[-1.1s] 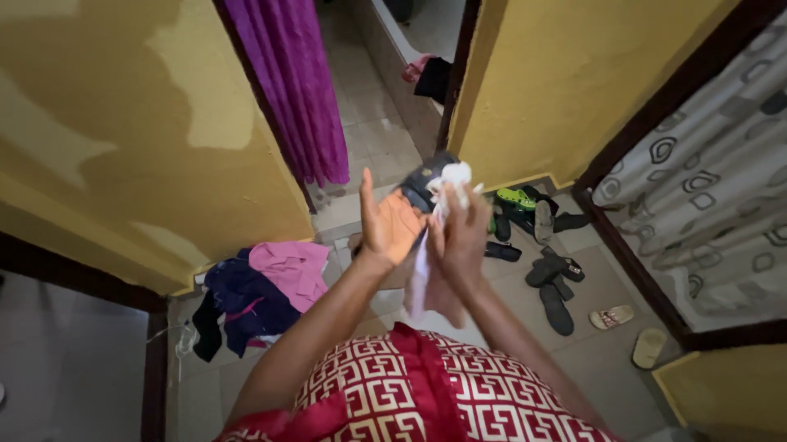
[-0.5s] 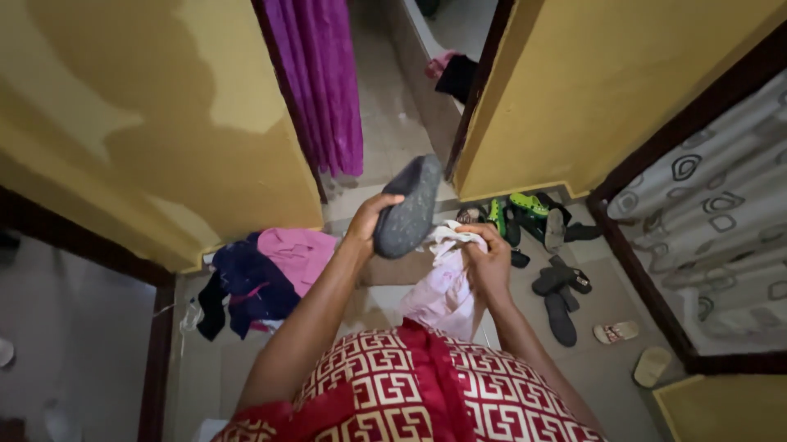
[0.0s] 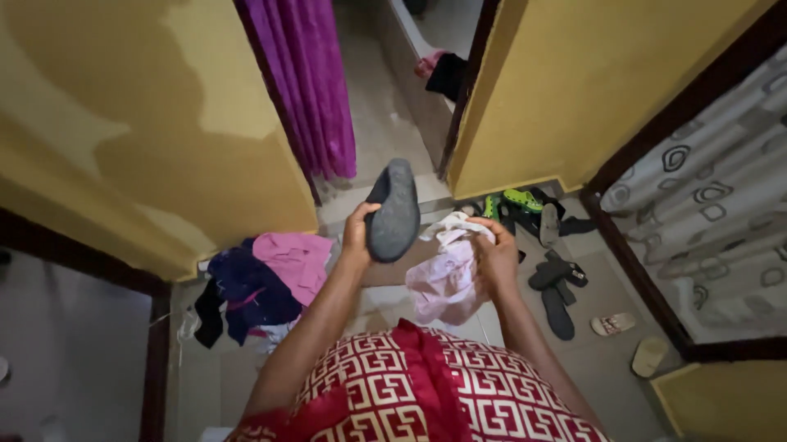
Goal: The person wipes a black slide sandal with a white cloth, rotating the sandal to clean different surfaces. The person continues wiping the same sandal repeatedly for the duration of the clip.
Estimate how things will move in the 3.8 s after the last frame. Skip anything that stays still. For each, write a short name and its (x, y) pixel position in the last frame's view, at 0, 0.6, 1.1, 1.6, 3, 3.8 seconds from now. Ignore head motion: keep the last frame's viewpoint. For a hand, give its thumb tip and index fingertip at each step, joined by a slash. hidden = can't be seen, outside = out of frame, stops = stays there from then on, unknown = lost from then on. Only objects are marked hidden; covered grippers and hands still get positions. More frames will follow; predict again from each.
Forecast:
black slide sandal: (393, 212) (435, 236) (435, 241) (441, 249) (430, 239) (436, 228)
white cloth: (448, 270) (447, 223) (476, 233) (459, 272) (476, 242) (485, 232)
left hand: (375, 209)/(388, 207) (428, 245)/(430, 226) (427, 261)/(416, 248) (427, 273)/(438, 247) (417, 189)/(442, 192) (428, 197)/(421, 181)
right hand: (473, 241)/(469, 227) (438, 242)/(433, 224) (489, 219)/(489, 199) (476, 216)/(474, 219) (485, 219)/(490, 205) (483, 230)/(496, 221)

